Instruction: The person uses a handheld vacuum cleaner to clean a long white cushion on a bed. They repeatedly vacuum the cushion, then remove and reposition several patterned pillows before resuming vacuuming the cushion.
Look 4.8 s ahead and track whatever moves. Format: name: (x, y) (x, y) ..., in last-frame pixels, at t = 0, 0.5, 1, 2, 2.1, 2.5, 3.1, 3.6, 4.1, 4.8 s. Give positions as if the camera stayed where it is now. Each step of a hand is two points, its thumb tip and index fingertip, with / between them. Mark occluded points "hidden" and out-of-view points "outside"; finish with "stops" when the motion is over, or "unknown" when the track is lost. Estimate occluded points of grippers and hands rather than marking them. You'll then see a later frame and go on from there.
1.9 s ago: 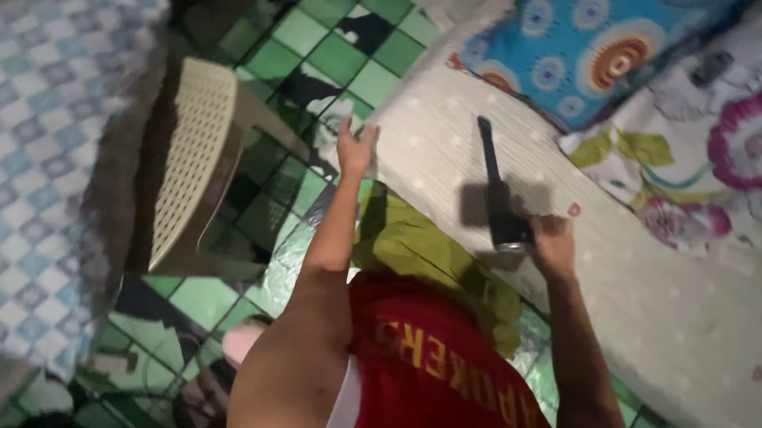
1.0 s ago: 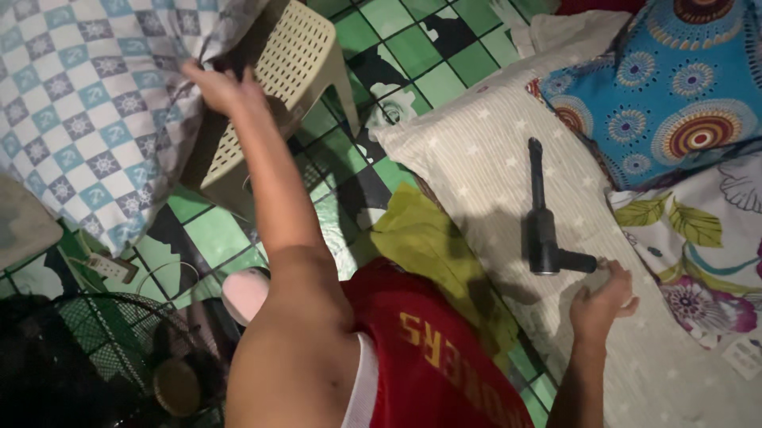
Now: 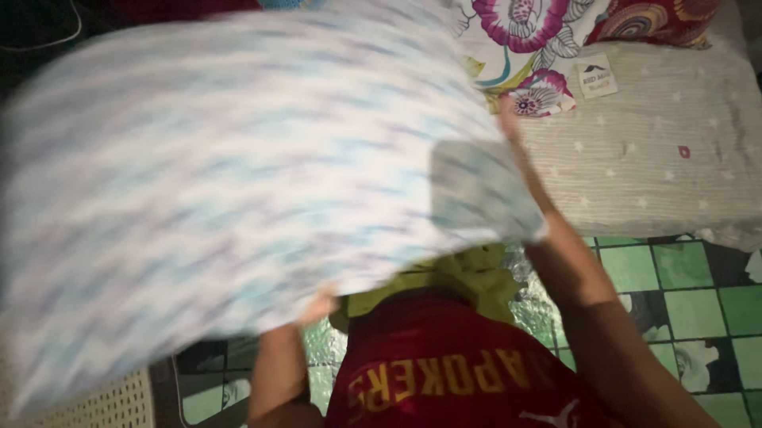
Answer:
white and blue checkered pillow: (262, 178) (537, 135) (625, 117) (583, 103) (581, 103) (558, 83) (574, 38) outside outside outside
red pillow with circle pattern: (655, 21) (655, 21) (655, 21) (655, 21) (655, 21) (655, 21) outside outside outside (604, 83)
left hand: (332, 232)/(325, 219) (462, 235)/(470, 207) (527, 90)/(506, 51) (511, 100)/(496, 80) (511, 101)/(495, 83) (492, 89)/(477, 75) (503, 73)/(479, 55) outside outside outside
right hand: (503, 105)/(453, 103) (645, 213)/(616, 200) (746, 158)/(726, 152) (681, 89)/(662, 115) (681, 79)/(666, 102) (648, 42)/(642, 57) outside outside outside (658, 77)/(661, 72)

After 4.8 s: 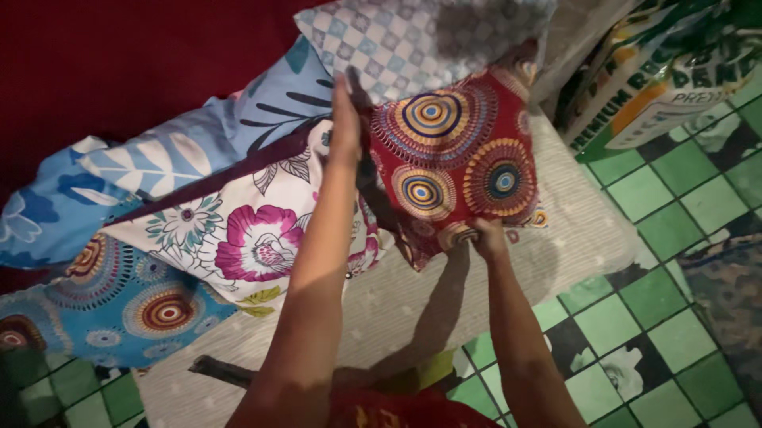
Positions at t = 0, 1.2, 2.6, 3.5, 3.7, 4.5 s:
red pillow with circle pattern: (455, 160) (463, 90) (451, 103) stops
white pillow with magenta flowers: (250, 226) (250, 226) (250, 226) (250, 226) (250, 226) (264, 214)
left hand: (337, 77)/(354, 70) (388, 172)/(378, 140) outside outside/(116, 422) (186, 347)/(163, 324) (202, 257)/(207, 236)
right hand: (477, 217)/(478, 208) (423, 175)/(459, 134) outside (292, 277)/(302, 241) (330, 207)/(351, 184) (343, 168)/(342, 154)

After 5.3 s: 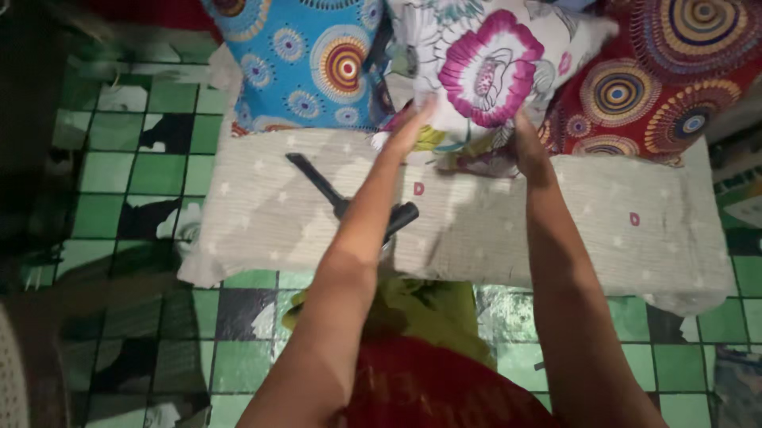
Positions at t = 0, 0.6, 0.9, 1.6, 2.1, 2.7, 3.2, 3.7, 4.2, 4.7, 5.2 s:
white pillow with magenta flowers: (482, 77) (494, 106) (470, 201) (443, 257) (451, 254) (452, 258) (452, 273) (442, 260) (435, 280) (447, 275) (456, 281)
left hand: (421, 95)/(413, 90) (423, 143)/(418, 134) (432, 273)/(430, 250) (359, 172)/(368, 150) (397, 181)/(411, 175) (408, 195)/(409, 179) (465, 178)/(470, 148) (349, 294)/(341, 267) (337, 233)/(327, 205) (392, 230)/(382, 198) (442, 251)/(427, 209)
right hand: (529, 110)/(508, 96) (596, 152)/(577, 128) (529, 258)/(534, 248) (579, 278)/(573, 263) (532, 271)/(525, 256) (541, 276)/(525, 260) (509, 338)/(482, 328) (580, 226)/(565, 214) (594, 281)/(565, 257) (556, 270)/(542, 251) (536, 289)/(517, 274)

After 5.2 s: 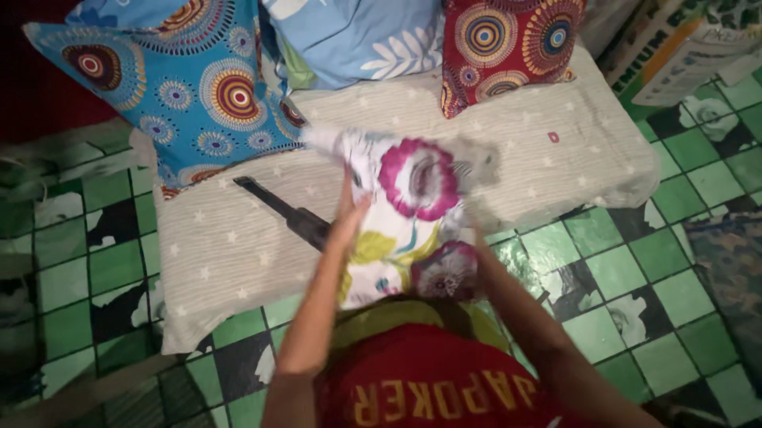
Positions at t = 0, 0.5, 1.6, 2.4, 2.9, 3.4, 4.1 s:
white pillow with magenta flowers: (405, 220) (375, 216) (380, 211) (406, 203) (419, 200) (416, 207) (380, 40)
left hand: (375, 194)/(353, 166) (311, 151)/(294, 117) (305, 212)/(277, 202) (322, 162)/(308, 142) (315, 171)/(297, 163) (317, 193)/(318, 180) (290, 35)/(253, 21)
right hand: (479, 201)/(462, 197) (514, 237)/(506, 234) (467, 164)/(460, 161) (531, 213)/(527, 210) (533, 160)/(509, 155) (512, 166)/(500, 164) (466, 20)/(477, 2)

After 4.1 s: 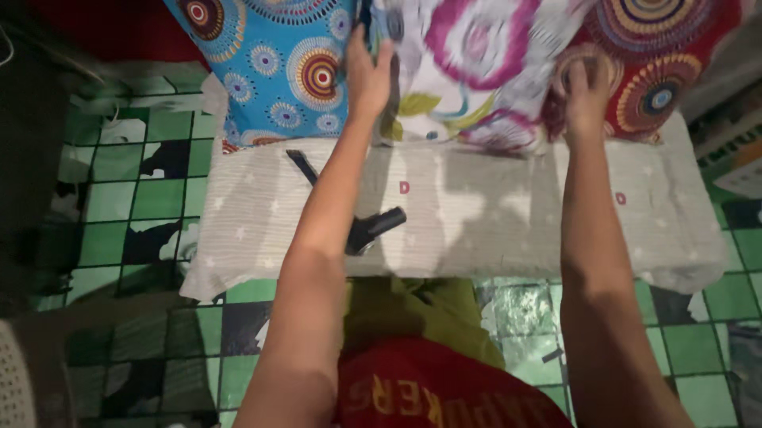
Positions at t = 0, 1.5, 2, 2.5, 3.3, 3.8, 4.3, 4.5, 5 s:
white pillow with magenta flowers: (476, 65) (459, 133) stops
blue pillow with circle pattern: (280, 65) (463, 247) (460, 237) (470, 237) (414, 258) (422, 260) (430, 256) stops
left hand: (391, 43)/(359, 20) (467, 192)/(452, 156) (376, 185)/(376, 170) (442, 201)/(431, 184) (330, 219)/(337, 214) (359, 212)/(359, 199) (355, 198)/(375, 192) (361, 192)/(377, 190) (345, 204)/(365, 191)
right hand: (576, 69)/(593, 52) (581, 231)/(563, 220) (569, 230)/(564, 212) (541, 244)/(524, 229) (503, 222)/(504, 200) (522, 230)/(503, 214) (516, 235)/(530, 218) (423, 278)/(440, 239) (501, 230)/(509, 199)

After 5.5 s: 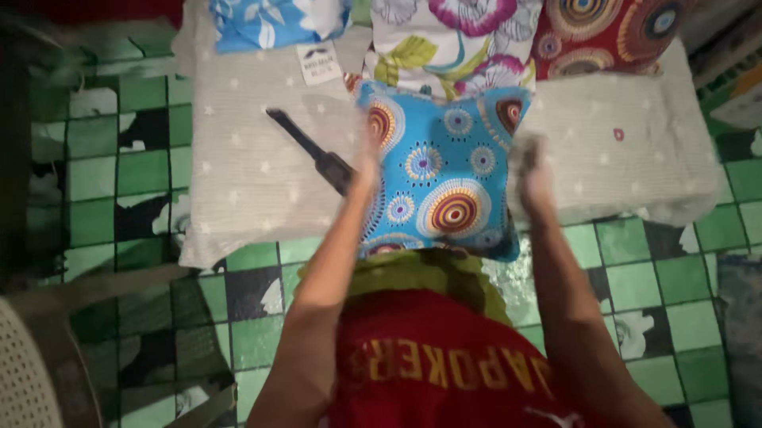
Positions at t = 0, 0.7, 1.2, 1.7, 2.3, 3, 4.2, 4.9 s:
blue pillow with circle pattern: (438, 170) (447, 168) (454, 169) (437, 169) (445, 167) (447, 168) (455, 109) (453, 106)
left hand: (363, 130)/(365, 114) (376, 108)/(380, 117) (397, 122)/(383, 136) (360, 88)/(353, 101) (398, 154)/(401, 162) outside (353, 64)/(357, 57) (373, 86)/(372, 74)
right hand: (538, 150)/(525, 139) (559, 174)/(554, 178) (584, 156)/(571, 178) (594, 138)/(587, 174) (497, 169)/(495, 193) (507, 182)/(489, 189) (618, 45)/(606, 37) (567, 127)/(556, 118)

